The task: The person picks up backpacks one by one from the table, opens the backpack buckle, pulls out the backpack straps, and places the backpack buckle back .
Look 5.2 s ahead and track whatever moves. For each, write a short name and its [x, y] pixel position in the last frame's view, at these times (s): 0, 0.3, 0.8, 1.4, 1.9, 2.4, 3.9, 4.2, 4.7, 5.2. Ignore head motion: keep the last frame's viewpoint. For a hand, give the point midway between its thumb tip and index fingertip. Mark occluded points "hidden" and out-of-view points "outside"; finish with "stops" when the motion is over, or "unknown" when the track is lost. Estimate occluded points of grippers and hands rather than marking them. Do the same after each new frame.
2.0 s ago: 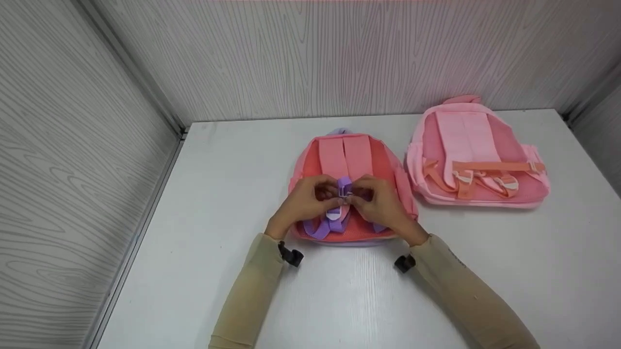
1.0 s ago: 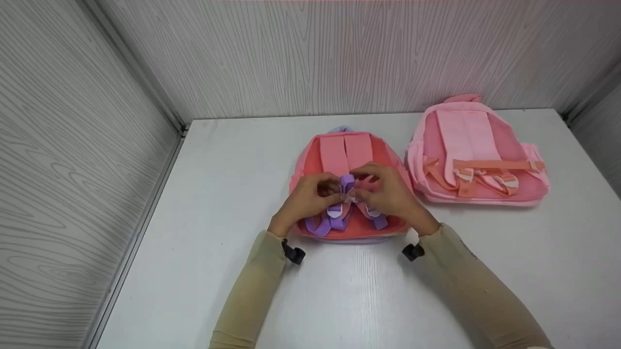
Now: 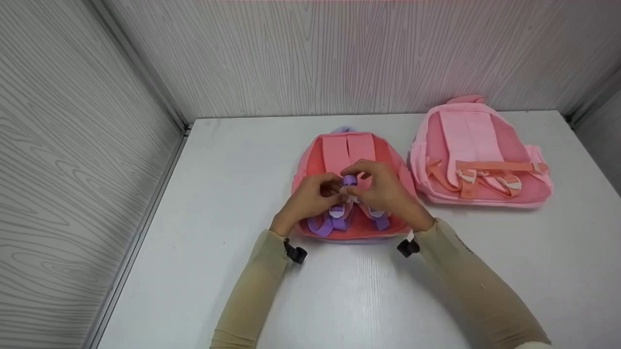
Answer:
purple backpack chest strap: [349, 181] [351, 180] [351, 180] [353, 176] [364, 178] [372, 177] [377, 189] stops
right hand: [338, 178] [339, 177] [342, 176] [348, 174] [358, 173] [371, 170] [400, 180] [402, 181] stops

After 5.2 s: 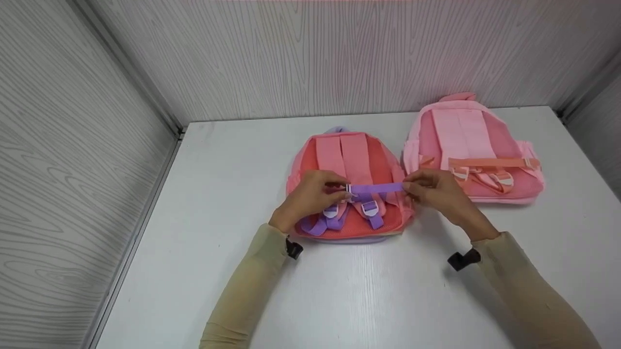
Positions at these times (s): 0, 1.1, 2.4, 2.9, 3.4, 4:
white strap slider buckle: [349, 188] [359, 187] [371, 186] [375, 187] [380, 187] [385, 188]
left hand: [347, 187] [357, 186] [372, 186] [376, 188] [381, 186] [387, 187]

